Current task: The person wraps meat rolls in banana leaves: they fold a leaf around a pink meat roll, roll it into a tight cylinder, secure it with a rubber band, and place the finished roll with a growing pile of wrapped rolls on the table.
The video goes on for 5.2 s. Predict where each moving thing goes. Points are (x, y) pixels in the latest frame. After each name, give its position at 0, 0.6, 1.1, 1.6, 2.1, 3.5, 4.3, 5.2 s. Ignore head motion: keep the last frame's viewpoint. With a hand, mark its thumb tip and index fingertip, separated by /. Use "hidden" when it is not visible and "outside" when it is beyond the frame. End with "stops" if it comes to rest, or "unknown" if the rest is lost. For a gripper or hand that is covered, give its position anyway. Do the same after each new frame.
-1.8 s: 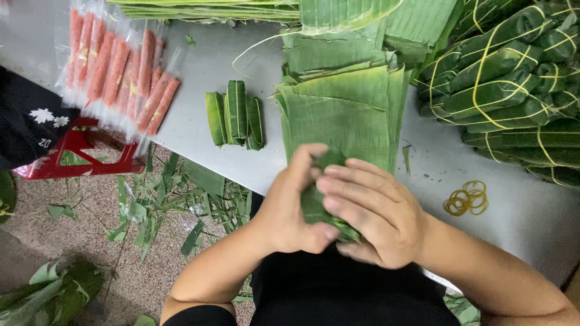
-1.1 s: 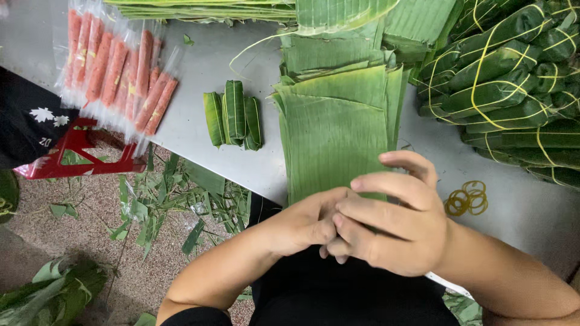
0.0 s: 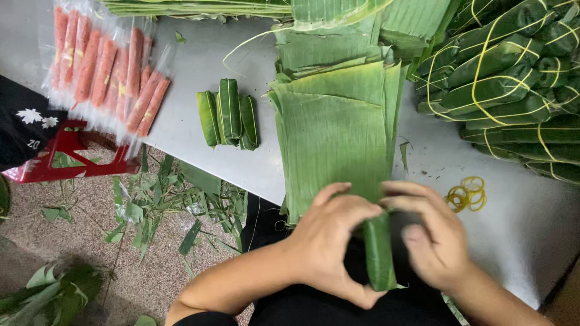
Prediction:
banana leaf roll, dark green: (379, 250) (335, 191) (356, 206) (312, 195) (316, 168) (330, 224) hidden (213, 118)
yellow rubber band: hidden hidden (433, 159) (346, 179) (311, 170) (320, 218) hidden (215, 118)
banana leaf piece with stringy edge: (337, 11) (337, 11) (337, 11) (337, 11) (337, 11) (337, 11) (241, 101) (321, 128)
left hand: (379, 287)/(373, 200) (341, 233)/(325, 146) (351, 251)/(347, 159) (293, 240)/(326, 148) (326, 208)/(296, 119) (313, 268)/(338, 180) (210, 131)/(229, 108) (310, 167)/(319, 158)
right hand: (403, 218)/(398, 199) (416, 163)/(424, 144) (431, 164)/(439, 157) (353, 181)/(358, 175) (342, 222)/(350, 221) (355, 182)/(339, 182) (309, 219)/(288, 184) (361, 166)/(365, 135)

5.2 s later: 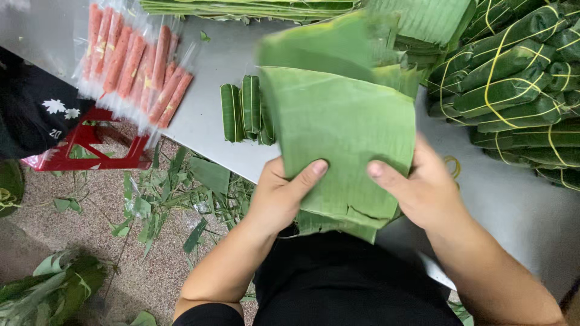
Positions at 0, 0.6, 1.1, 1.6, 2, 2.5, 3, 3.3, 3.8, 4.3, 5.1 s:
banana leaf piece with stringy edge: (335, 127) (274, 136) (352, 132) (440, 81) (416, 74) (346, 161) (347, 212) (353, 220) (352, 150) stops
pink meat roll in plastic: (166, 94) (166, 94) (166, 94) (166, 94) (166, 94) (166, 94) (166, 94) (166, 94) (172, 85) (313, 170) (348, 172)
left hand: (320, 167)/(329, 159) (236, 108)/(248, 93) (320, 135)/(330, 140) (320, 186)/(305, 184) (225, 205)/(212, 206) (334, 207)/(342, 194) (353, 194)/(364, 176) (350, 221)/(353, 208) (176, 99)/(160, 90) (298, 175)/(304, 157) (343, 203)/(339, 177)
right hand: (371, 168)/(376, 138) (531, 186)/(511, 219) (366, 149)/(379, 117) (458, 64)/(457, 42) (441, 31)/(435, 16) (351, 149)/(342, 131) (357, 247)/(354, 201) (354, 199)/(370, 190) (348, 191)/(332, 174) (356, 195)/(355, 174) (367, 207)/(366, 168)

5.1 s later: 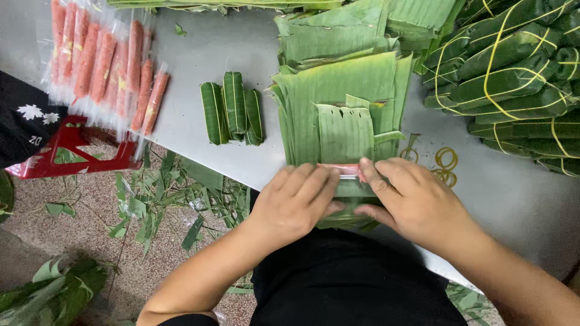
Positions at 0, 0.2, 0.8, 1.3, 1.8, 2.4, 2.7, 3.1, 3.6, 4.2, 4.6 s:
banana leaf piece with stringy edge: (346, 145) (344, 144) (343, 128) (336, 171) (348, 157) hidden hidden hidden hidden hidden hidden
pink meat roll in plastic: (341, 169) (353, 167) hidden hidden hidden hidden hidden hidden hidden hidden hidden
banana leaf wrapper with yellow edge: (337, 91) (337, 91) (337, 91) (340, 116) (344, 113) (344, 115) (348, 104) (344, 84) (337, 137) (325, 177) (312, 166)
left hand: (338, 199)/(333, 173) (341, 180)/(344, 161) (335, 175)/(340, 156) (325, 225)/(331, 204) (338, 168)/(337, 151) (344, 163)/(345, 142) (341, 133)/(342, 111) (337, 104)/(334, 63) (342, 160)/(346, 122) (313, 209)/(320, 159) (307, 194)/(293, 136)
right hand: (363, 201)/(361, 162) (360, 181)/(355, 157) (364, 149)/(358, 131) (360, 204)/(355, 177) (358, 188)/(356, 164) (358, 159)/(355, 136) (357, 134)/(354, 110) (357, 105)/(354, 74) (361, 143)/(358, 97) (378, 154)/(387, 157) (303, 259)/(300, 212)

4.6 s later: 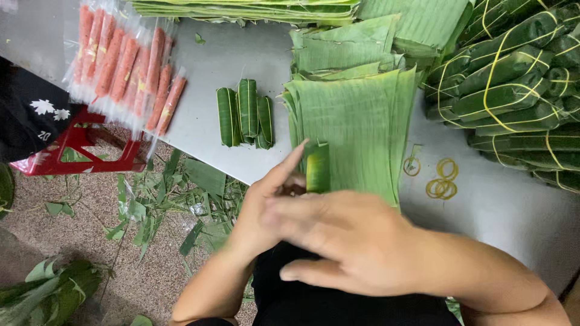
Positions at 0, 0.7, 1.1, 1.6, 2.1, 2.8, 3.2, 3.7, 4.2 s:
banana leaf wrapper with yellow edge: (317, 172) (349, 206) (351, 220) (358, 237) (357, 240) (355, 218) (343, 212) (325, 183) (310, 179)
yellow rubber band: (411, 167) (411, 167) (411, 167) (411, 167) (411, 167) (408, 171) (372, 191) (316, 183) (304, 185)
left hand: (311, 200)/(300, 143) (329, 249)/(331, 151) (342, 226)/(348, 170) (340, 228)/(368, 216) (338, 268)/(353, 196) (356, 266)/(349, 174) (336, 265)/(358, 163) (338, 230)/(316, 142) (335, 203)/(277, 141)
right hand: (307, 260)/(307, 213) (349, 243)/(343, 176) (338, 235)/(332, 201) (350, 238)/(358, 225) (365, 208)/(359, 187) (414, 179)/(415, 170) (384, 193)/(386, 190) (350, 239)/(355, 235) (403, 236)/(355, 208)

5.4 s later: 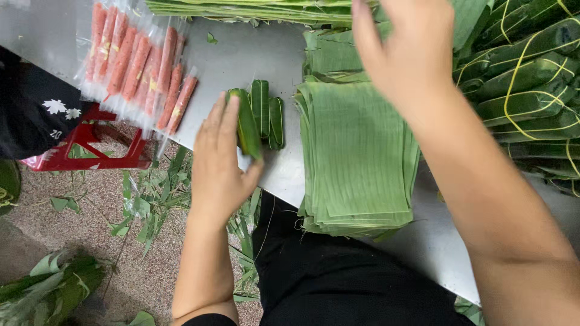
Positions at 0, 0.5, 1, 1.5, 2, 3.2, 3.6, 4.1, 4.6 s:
banana leaf wrapper with yellow edge: (245, 123) (247, 107) stops
yellow rubber band: (242, 127) (250, 100) (248, 108) stops
large light green banana leaf: hidden hidden (303, 48) (287, 78) hidden (358, 22) stops
torn banana leaf strip: hidden hidden hidden hidden (164, 124) (364, 195) (358, 137) (357, 145) (357, 147)
pink meat roll in plastic: (182, 105) (182, 105) (182, 105) (182, 105) (182, 105) (182, 105) (183, 92) (295, 180) (362, 174)
left hand: (264, 159)/(248, 104) (267, 141)/(251, 109) (321, 159)/(358, 105) (245, 120)/(247, 91) (184, 127)/(180, 105) (349, 214)/(350, 203) (184, 105)/(170, 94) (293, 182)/(283, 157) (331, 176)/(321, 177)

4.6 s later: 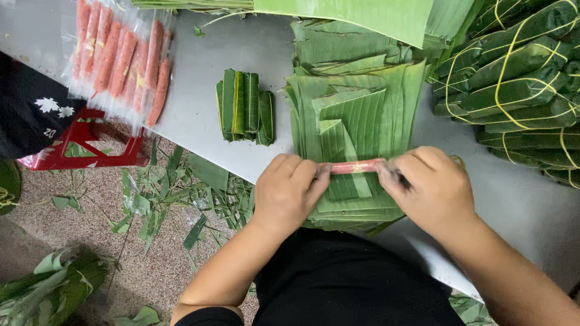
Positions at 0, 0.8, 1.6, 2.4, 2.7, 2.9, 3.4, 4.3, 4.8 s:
green banana leaf wrapper: (344, 145) (344, 145) (349, 126) (344, 122) (341, 111) (344, 109) (334, 158) (351, 190) (350, 206)
left hand: (325, 170)/(315, 172) (339, 180)/(337, 160) (343, 175)/(349, 158) (335, 155)/(331, 137) (333, 136)/(331, 104) (337, 128)/(338, 92) (344, 172)/(346, 144) (353, 220)/(356, 162) (349, 219)/(362, 168)
right hand: (381, 169)/(393, 171) (360, 176)/(360, 156) (361, 178)/(359, 163) (354, 155)/(351, 134) (353, 136)/(349, 112) (351, 128)/(352, 98) (355, 163)/(348, 126) (349, 225)/(343, 190) (345, 230)/(348, 197)

